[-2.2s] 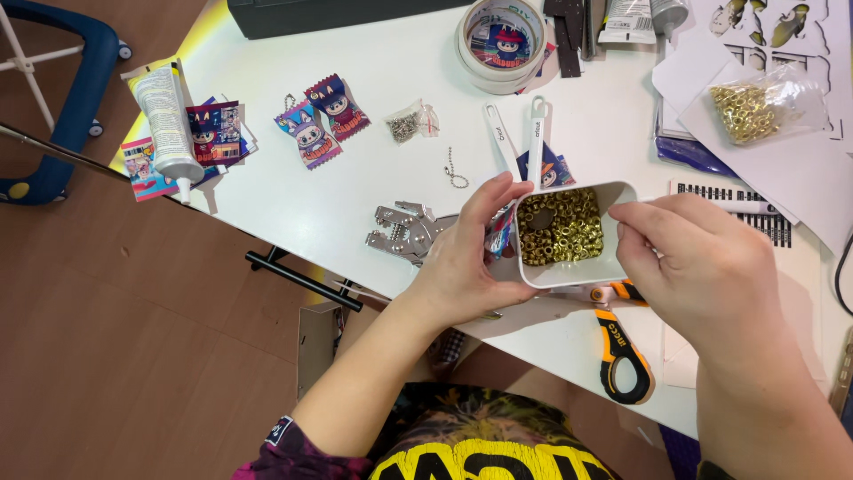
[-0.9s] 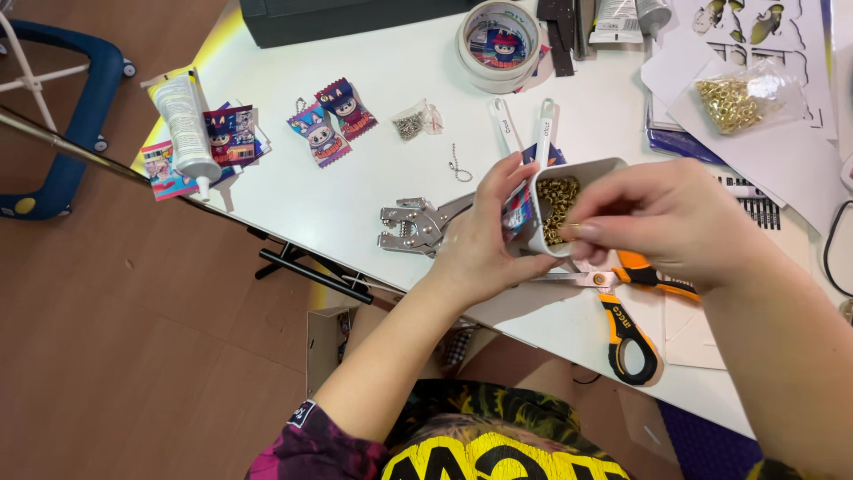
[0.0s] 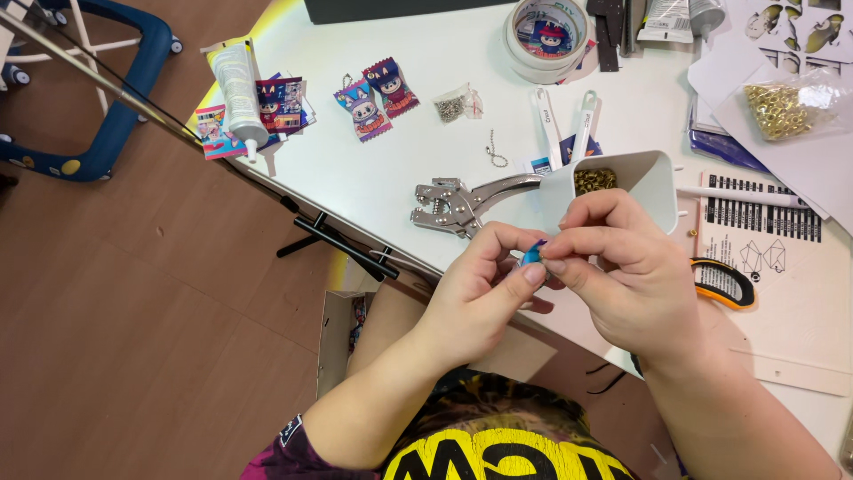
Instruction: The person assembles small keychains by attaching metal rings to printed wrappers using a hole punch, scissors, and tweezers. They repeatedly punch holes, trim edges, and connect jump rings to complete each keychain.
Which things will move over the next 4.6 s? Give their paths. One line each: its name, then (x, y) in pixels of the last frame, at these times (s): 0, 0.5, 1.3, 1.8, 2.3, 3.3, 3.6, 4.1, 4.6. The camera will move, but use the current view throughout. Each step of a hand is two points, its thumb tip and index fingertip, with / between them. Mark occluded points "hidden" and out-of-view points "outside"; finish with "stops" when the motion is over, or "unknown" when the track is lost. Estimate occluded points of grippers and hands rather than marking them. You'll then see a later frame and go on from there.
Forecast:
blue and pink printed wrapper: (532, 256) (526, 280) (511, 298) (460, 304) (372, 244) (373, 186) (402, 191) (410, 200) (418, 204)
silver eyelet punch pliers: (464, 209) (464, 209) (464, 209) (464, 209) (464, 209) (472, 262) (449, 296) (453, 297) (456, 300)
left hand: (539, 272)/(542, 251) (533, 297)/(535, 270) (481, 331)/(458, 241) (476, 322)/(489, 274) (366, 255)/(392, 224) (368, 198)/(378, 162) (398, 203)/(412, 173) (406, 215)/(424, 184) (415, 214)/(430, 192)
right hand: (552, 258)/(548, 249) (544, 270)/(547, 270) (549, 342)/(561, 335) (478, 336)/(490, 332) (503, 275)/(495, 184) (506, 299)/(432, 263) (490, 327)/(407, 292) (501, 321)/(413, 292) (520, 317)/(425, 309)

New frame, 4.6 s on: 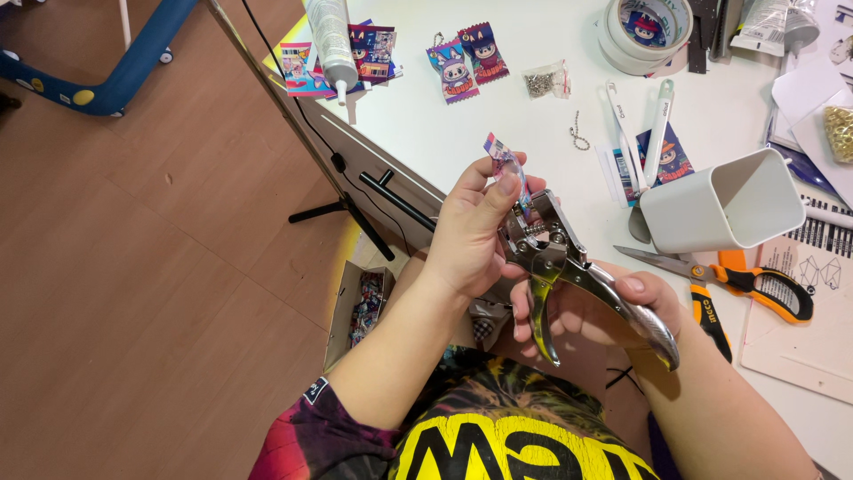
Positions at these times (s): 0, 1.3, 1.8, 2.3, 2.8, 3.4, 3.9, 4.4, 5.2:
blue and pink printed wrapper: (509, 169) (573, 137) (608, 144) (637, 138) (583, 126) (593, 90) (580, 165) (585, 180) (435, 181)
silver eyelet punch pliers: (560, 264) (566, 239) (585, 224) (594, 208) (553, 158) (555, 135) (592, 260) (615, 265) (527, 187)
left hand: (512, 178)/(518, 160) (596, 253)/(592, 217) (623, 248)/(611, 212) (618, 282)/(607, 232) (607, 150)/(583, 144) (608, 132)/(600, 155) (538, 130)/(610, 142) (590, 172)/(625, 143) (403, 140)/(420, 144)
right hand: (630, 287)/(513, 273) (572, 288)/(592, 237) (567, 315)/(551, 290) (557, 304)/(547, 261) (567, 163)/(573, 148) (533, 183)/(586, 152) (577, 350)/(554, 292) (673, 377)/(525, 289) (505, 252)/(549, 186)

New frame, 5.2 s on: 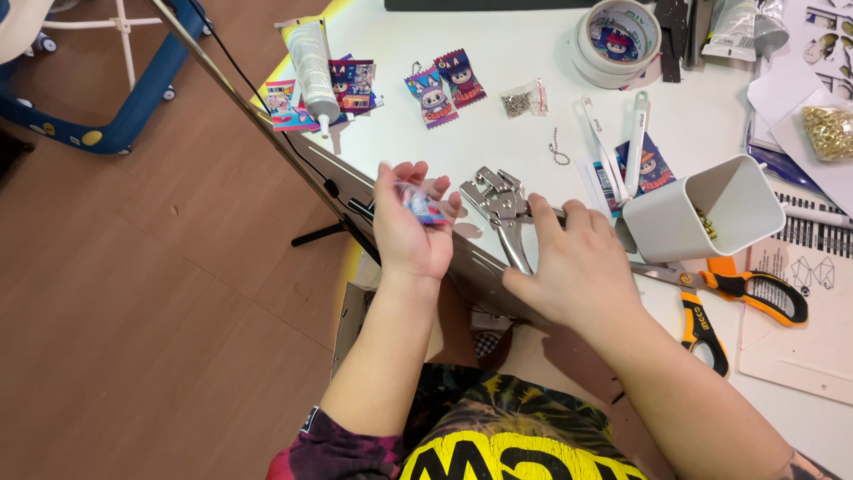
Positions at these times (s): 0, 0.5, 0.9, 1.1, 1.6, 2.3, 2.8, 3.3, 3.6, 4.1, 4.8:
white plastic container of gold eyelets: (705, 209) (701, 205) (741, 97) (731, 89) stops
blue and pink printed wrapper: (424, 204) (429, 208) (445, 215) (439, 215) (455, 202) (468, 207) (517, 220) (516, 217) (515, 214) (516, 234) (515, 225)
silver eyelet punch pliers: (507, 209) (502, 183) stops
small silver ball chain: (557, 149) (557, 149) (557, 149) (557, 149) (549, 147) (524, 171) (559, 192) (526, 203) (523, 201) (523, 201) (507, 197)
left hand: (390, 167)/(407, 169) (417, 212)/(402, 178) (438, 237)/(416, 180) (439, 246)/(409, 182) (446, 213)/(448, 177) (466, 213)/(473, 191) (528, 223)/(522, 200) (532, 229)/(524, 188) (528, 226)/(518, 181) (514, 204)/(522, 184) (496, 211)/(489, 184)
right hand: (497, 269)/(537, 201) (665, 230)/(706, 214) (736, 129)/(749, 114) (724, 121)/(735, 91) (559, 157)/(559, 158) (534, 165)/(538, 150) (560, 207)/(561, 181) (526, 208)/(519, 204) (528, 203)/(523, 201) (529, 205)/(524, 199) (519, 198)/(511, 190)

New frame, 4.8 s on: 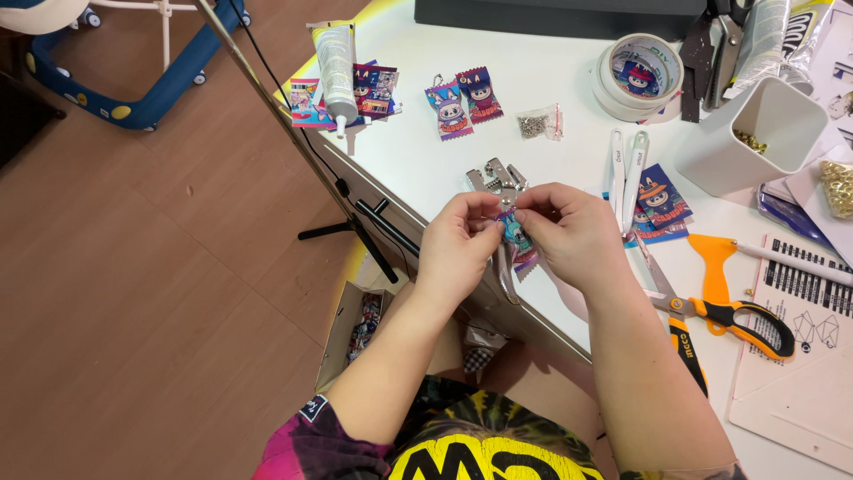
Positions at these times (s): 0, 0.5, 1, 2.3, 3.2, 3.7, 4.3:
blue and pink printed wrapper: (517, 243) (520, 247) (516, 268) (553, 240) (544, 245) (525, 218) (512, 199)
small silver ball chain: (509, 213) (507, 225) (511, 220) (542, 210) (553, 206) (539, 206) (552, 211)
left hand: (499, 227)/(496, 200) (504, 233)/(496, 205) (506, 226)/(489, 196) (527, 215)/(531, 206) (536, 197)/(549, 206) (508, 168)/(523, 190) (505, 165)/(507, 165)
right hand: (524, 216)/(516, 208) (526, 234)/(511, 227) (516, 243)/(506, 210) (550, 209)/(545, 206) (552, 202)/(560, 211) (550, 217)/(555, 224) (553, 219)/(548, 198)

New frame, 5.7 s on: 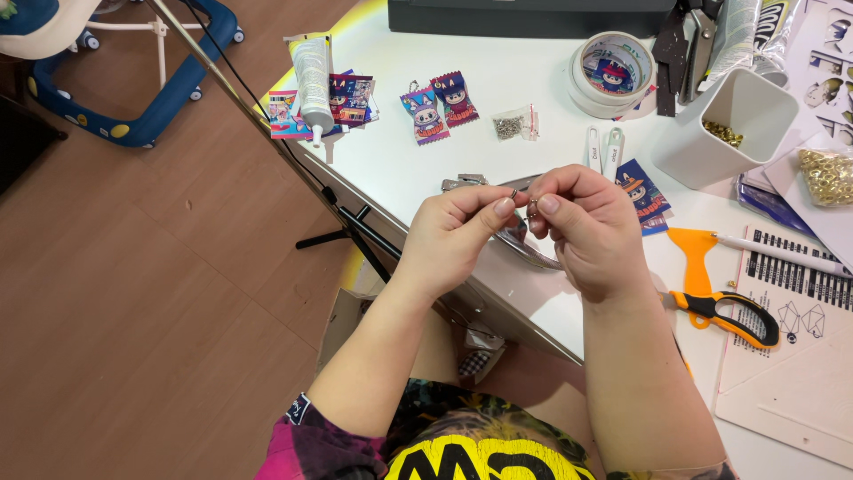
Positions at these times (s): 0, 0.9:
blue and pink printed wrapper: (514, 225) (497, 269)
small silver ball chain: (524, 201) (513, 216)
left hand: (511, 200)/(522, 195) (508, 222)/(513, 222)
right hand: (538, 197)/(537, 199) (515, 215)/(524, 219)

